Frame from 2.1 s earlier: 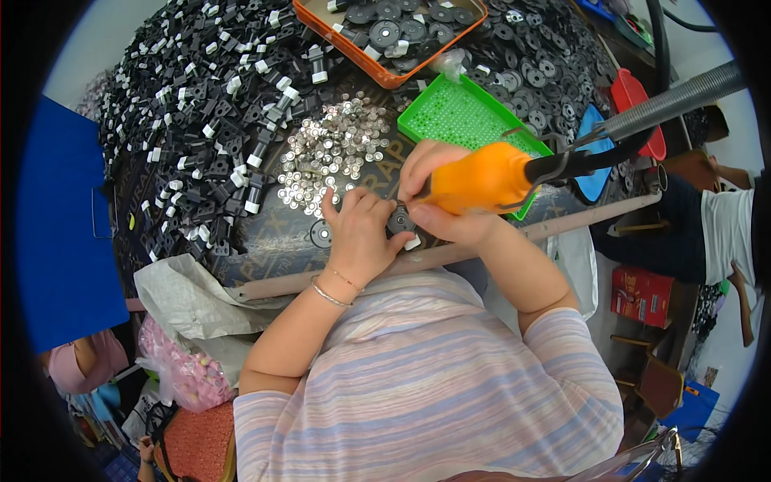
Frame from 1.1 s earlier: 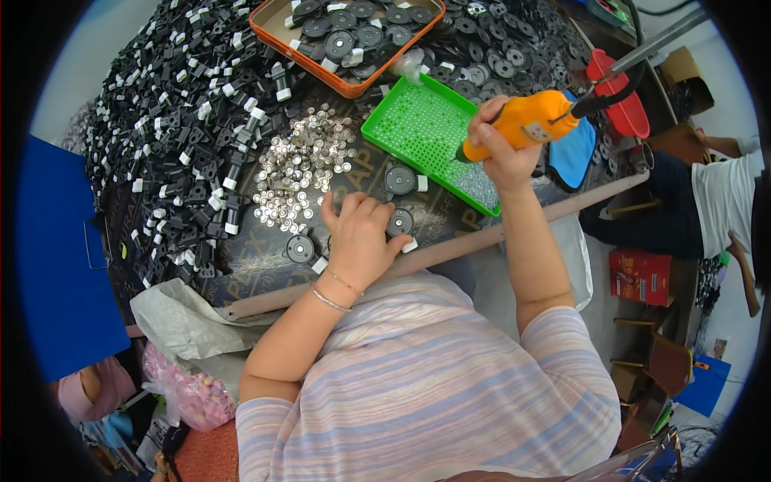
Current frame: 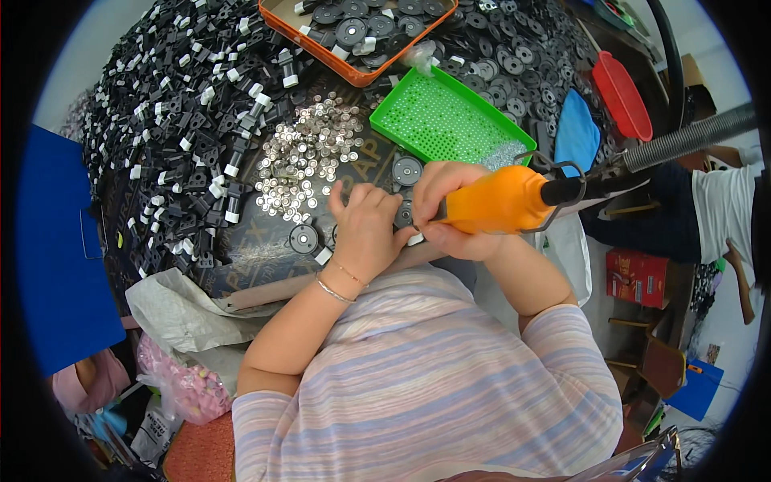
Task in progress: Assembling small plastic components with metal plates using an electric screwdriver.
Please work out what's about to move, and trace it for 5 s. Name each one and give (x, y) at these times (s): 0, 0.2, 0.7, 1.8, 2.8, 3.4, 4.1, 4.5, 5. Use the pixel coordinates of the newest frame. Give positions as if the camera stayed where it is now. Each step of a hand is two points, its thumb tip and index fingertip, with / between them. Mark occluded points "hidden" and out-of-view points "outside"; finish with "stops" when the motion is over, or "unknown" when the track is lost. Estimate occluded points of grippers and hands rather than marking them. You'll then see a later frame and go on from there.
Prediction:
orange electric screwdriver: (494, 202) (545, 183) (534, 122) (487, 181) (543, 122) (557, 130) (440, 183) stops
black disc assembly with white tab: (405, 214) (409, 216) (408, 215) (406, 217) (406, 216) (408, 199) stops
left hand: (409, 230)/(398, 204) (412, 233)/(402, 204) (411, 234)/(400, 200) (412, 231)/(404, 203) (411, 235)/(401, 203) (401, 248)/(382, 192) (381, 243)/(370, 213) (391, 238)/(382, 210) (391, 238)/(383, 207)
right hand: (418, 236)/(425, 215) (481, 220)/(478, 183) (485, 128)/(496, 109) (413, 212)/(421, 185) (500, 127)/(512, 109) (515, 129)/(527, 111) (361, 227)/(367, 199) (368, 218)/(365, 191) (371, 221)/(374, 202)

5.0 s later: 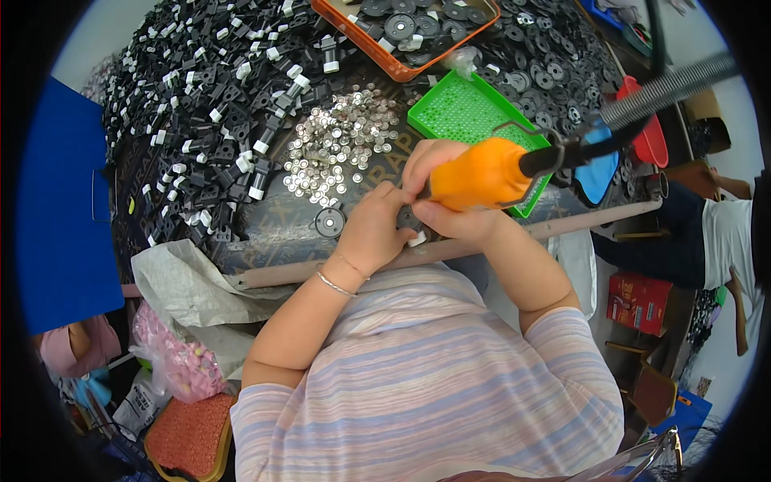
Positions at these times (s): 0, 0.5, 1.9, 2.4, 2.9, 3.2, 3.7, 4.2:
orange electric screwdriver: (478, 176) (568, 130) (546, 180) (491, 187) (594, 151) (577, 146) (574, 143) (524, 204)
black disc assembly with white tab: (408, 221) (414, 214) (418, 211) (411, 213) (419, 211) stops
right hand: (409, 208)/(415, 190) (525, 129)/(537, 113) (476, 207)/(484, 175) (414, 217)/(421, 194) (551, 152)/(560, 130) (534, 146)/(548, 129) (534, 142)/(544, 128) (442, 232)/(455, 210)

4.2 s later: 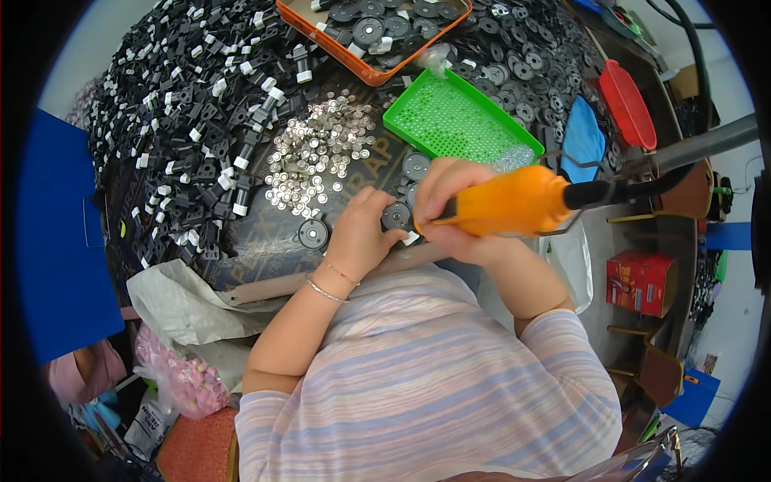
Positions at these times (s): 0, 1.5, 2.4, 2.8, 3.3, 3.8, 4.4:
orange electric screwdriver: (501, 204) (557, 128) (407, 169) (403, 168) (466, 151) (532, 102) (525, 97)
black disc assembly with white tab: (313, 234) (313, 234) (340, 228) (359, 219) (361, 219) (366, 214) (366, 214)
left hand: (400, 236)/(391, 204) (401, 235)/(391, 202) (352, 241)/(334, 212) (371, 235)/(353, 204) (374, 236)/(357, 205) stops
right hand: (419, 238)/(429, 215) (517, 127)/(527, 114) (328, 222)/(329, 194) (338, 210)/(341, 187) (405, 204)/(407, 169) (490, 97)/(505, 81) (484, 94)/(495, 82)

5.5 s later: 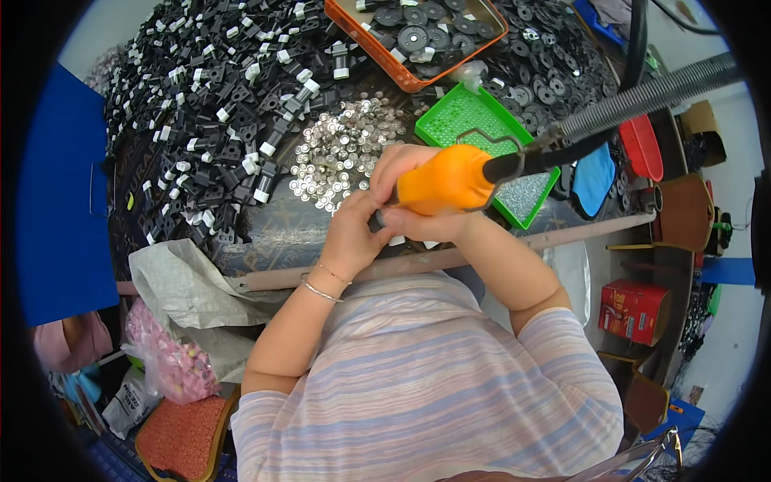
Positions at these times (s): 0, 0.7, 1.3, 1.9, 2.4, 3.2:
orange electric screwdriver: (446, 182) (559, 127) (578, 133) (479, 200) (571, 184) (545, 168)
left hand: (396, 231)/(389, 205) (397, 234)/(384, 200) (398, 234)/(385, 201) (396, 233)/(386, 200) (396, 234)/(386, 199) (451, 220)/(432, 198)
right hand: (380, 218)/(385, 197) (524, 119)/(539, 106) (544, 126)/(557, 113) (402, 230)/(412, 211) (536, 237)/(528, 195) (592, 175)/(604, 180)

